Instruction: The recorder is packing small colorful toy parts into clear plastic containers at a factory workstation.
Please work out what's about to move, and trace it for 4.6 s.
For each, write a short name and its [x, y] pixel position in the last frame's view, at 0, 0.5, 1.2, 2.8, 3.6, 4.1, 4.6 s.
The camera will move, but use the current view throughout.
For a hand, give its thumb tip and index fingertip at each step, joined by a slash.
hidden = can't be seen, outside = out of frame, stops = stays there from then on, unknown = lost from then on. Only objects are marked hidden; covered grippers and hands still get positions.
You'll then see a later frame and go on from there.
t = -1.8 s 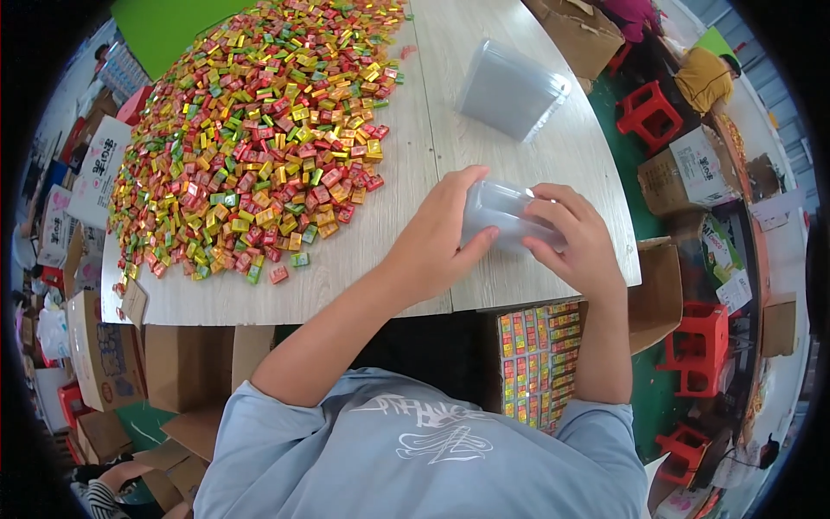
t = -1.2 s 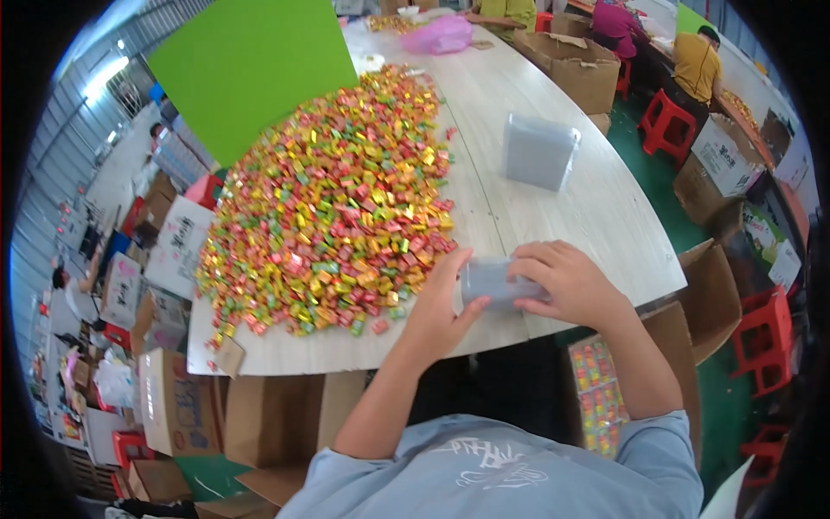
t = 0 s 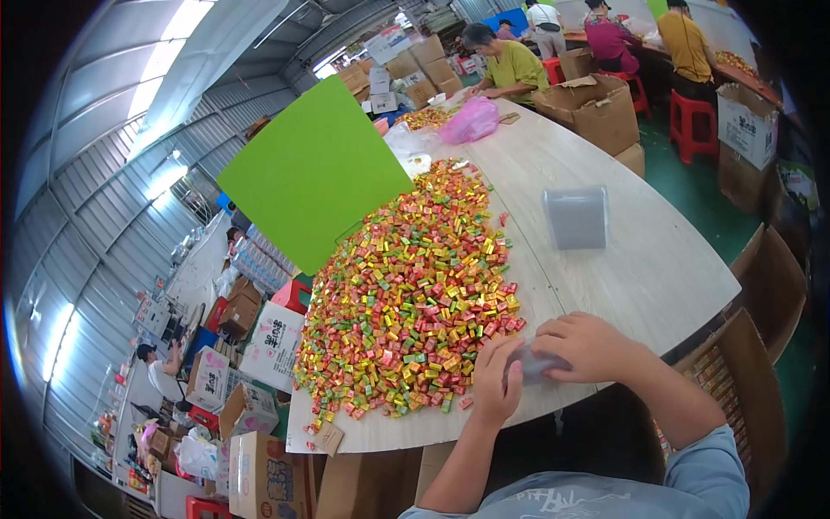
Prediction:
stack of clear plastic trays: [534, 365] [543, 363] [611, 315] [617, 319] stops
stack of clear plastic trays: [576, 218] [576, 218] [576, 218] [584, 223] [580, 226] [580, 233] [583, 233]
left hand: [516, 361]/[518, 341] [520, 360]/[524, 341] [588, 323]/[569, 283] [579, 230]/[546, 206] [564, 226]/[547, 213] [560, 230]/[544, 214] [569, 226]/[553, 215]
right hand: [551, 378]/[541, 354] [554, 373]/[547, 351] [612, 279]/[606, 265] [598, 209]/[595, 205] [594, 204]/[595, 206] [595, 213]/[595, 213] [592, 211]/[594, 213]

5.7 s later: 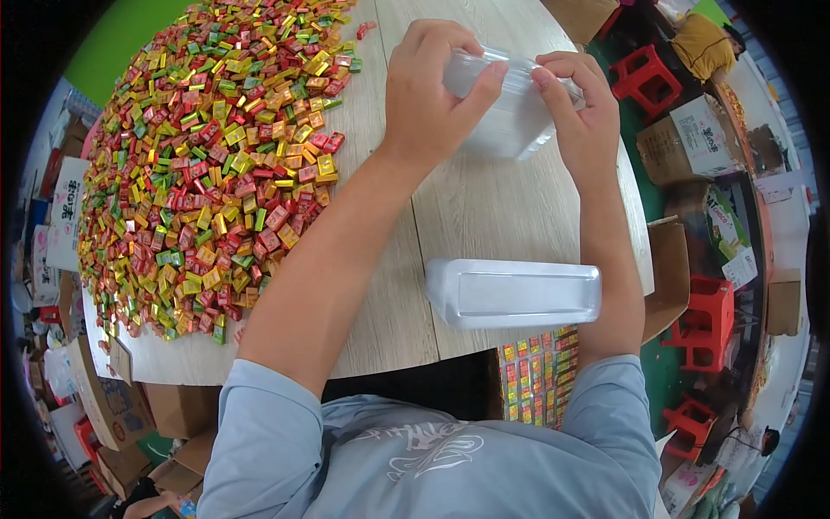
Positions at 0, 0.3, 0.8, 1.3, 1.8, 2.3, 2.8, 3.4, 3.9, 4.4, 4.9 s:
left hand: [494, 68]/[475, 47] [499, 69]/[477, 35] [493, 69]/[472, 42] [496, 69]/[474, 46] [495, 77]/[469, 33] [492, 73]/[466, 22] [489, 73]/[465, 28] [489, 73]/[465, 31] [487, 75]/[469, 30] [486, 78]/[482, 33] [486, 79]/[489, 29]

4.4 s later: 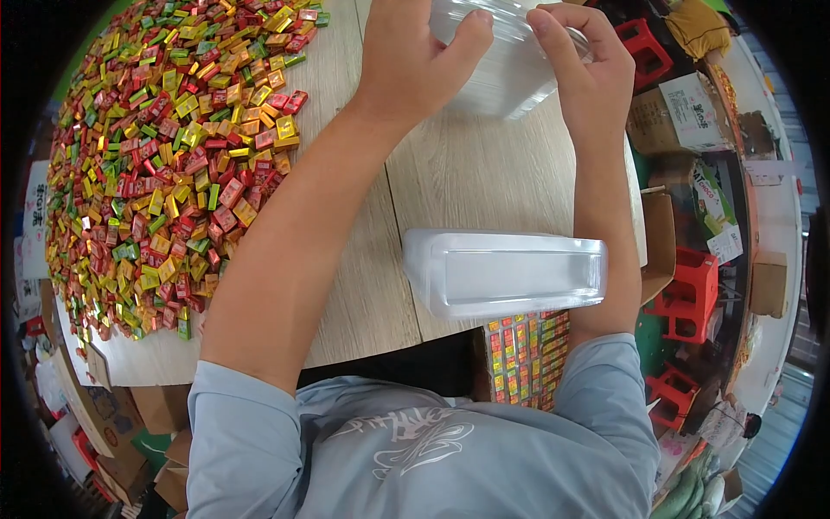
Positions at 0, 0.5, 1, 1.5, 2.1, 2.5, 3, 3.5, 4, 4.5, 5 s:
right hand: [537, 27]/[547, 34] [525, 28]/[547, 31] [525, 28]/[547, 31] [528, 26]/[547, 35] [531, 21]/[548, 32] [534, 14]/[543, 24] [530, 8]/[534, 21] stops

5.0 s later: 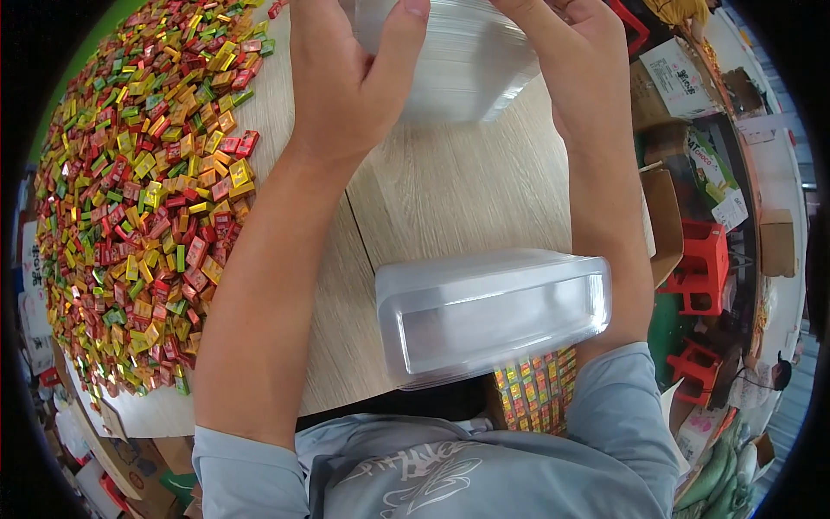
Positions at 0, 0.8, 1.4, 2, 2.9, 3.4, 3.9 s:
stack of clear plastic trays: [456, 57] [462, 56] [475, 51] [474, 40] [475, 68] [442, 72] [429, 72]
clear plastic tray: hidden hidden hidden hidden [465, 21] outside outside
left hand: [409, 8]/outside [432, 25]/outside [430, 19]/[409, 16] [442, 12]/outside [449, 36]/[425, 28] outside outside
right hand: outside/[491, 4] [533, 14]/[541, 18] [536, 14]/[528, 5] [508, 31]/[500, 21] [491, 62]/[490, 47] [487, 68]/[486, 52] [482, 73]/[486, 54]

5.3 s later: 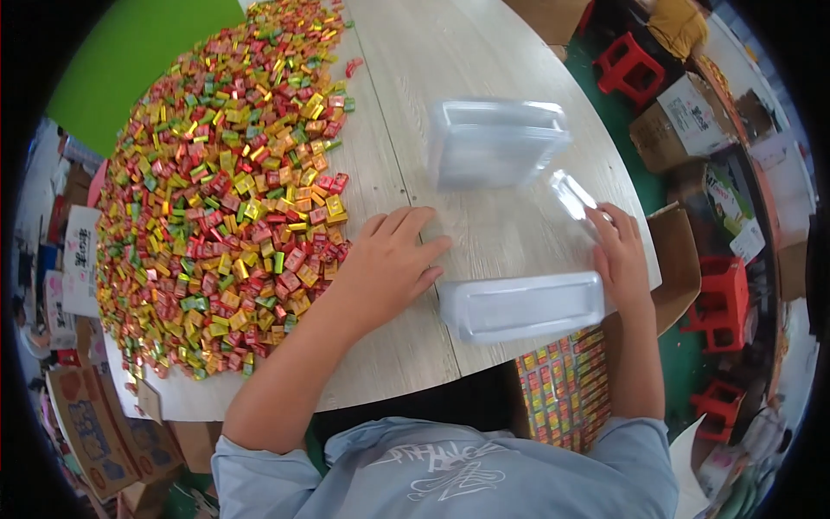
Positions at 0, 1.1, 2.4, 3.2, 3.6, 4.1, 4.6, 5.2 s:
clear plastic tray: [576, 202] [477, 235] [482, 236] stops
clear plastic tray: hidden hidden [554, 107] [487, 235] hidden hidden hidden hidden
clear plastic tray: hidden hidden hidden hidden hidden [499, 114] [547, 193] [487, 233]
left hand: [434, 271]/[447, 243] [441, 266]/[451, 216] [442, 255]/[449, 217] [452, 264]/[452, 205] [446, 265]/[448, 219] [449, 262]/[450, 218] [450, 254]/[449, 209] [454, 261]/[454, 208]
right hand: [600, 247]/[589, 211] [509, 272]/[487, 238] [587, 114]/[583, 112] [513, 258]/[512, 247] [547, 148]/[540, 129] [534, 132]/[529, 124] [575, 190]/[574, 189] [517, 252]/[510, 239]

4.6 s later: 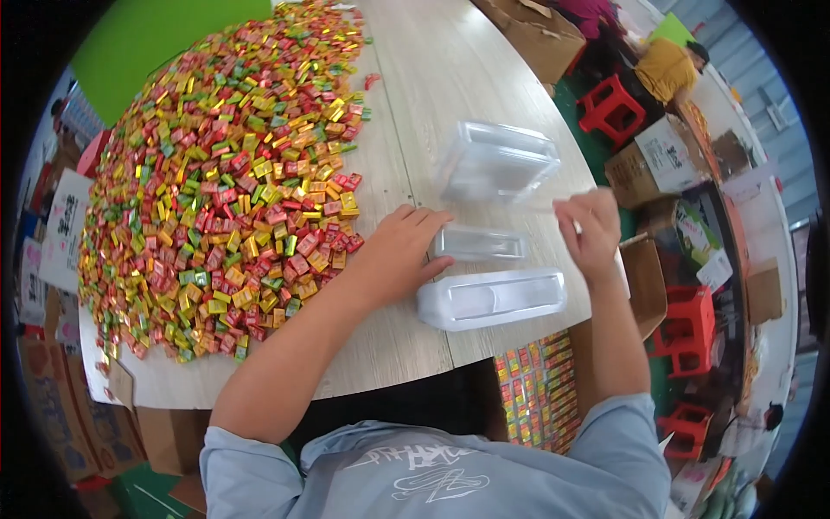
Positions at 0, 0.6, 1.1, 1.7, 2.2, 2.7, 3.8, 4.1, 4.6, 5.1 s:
stack of clear plastic trays: [493, 298] [493, 298] [493, 298] [493, 298] [493, 298] [487, 289] [503, 277] [489, 261] [495, 262] [494, 255]
clear plastic tray: [479, 244] [479, 243] [471, 248] [465, 239] [532, 240] [580, 332] [536, 356] [536, 359] [519, 361] [514, 354]
clear plastic tray: [534, 208] [479, 240] hidden hidden hidden hidden hidden hidden hidden hidden
left hand: [445, 257]/[447, 216] [448, 264]/[452, 216] [444, 269]/[449, 224] [434, 256]/[447, 221] [411, 231]/[413, 204] [436, 284]/[420, 224] [444, 296]/[421, 231] [451, 292]/[433, 239] [456, 302]/[445, 241] [464, 291]/[445, 225]
right hand: [558, 207]/[558, 205] [503, 260]/[499, 247] [494, 269]/[486, 256] [492, 256]/[491, 235] [541, 267]/[550, 239] [581, 356]/[578, 326] [553, 379]/[531, 353] [551, 385]/[533, 351] [528, 387]/[519, 354] [528, 384]/[522, 339]

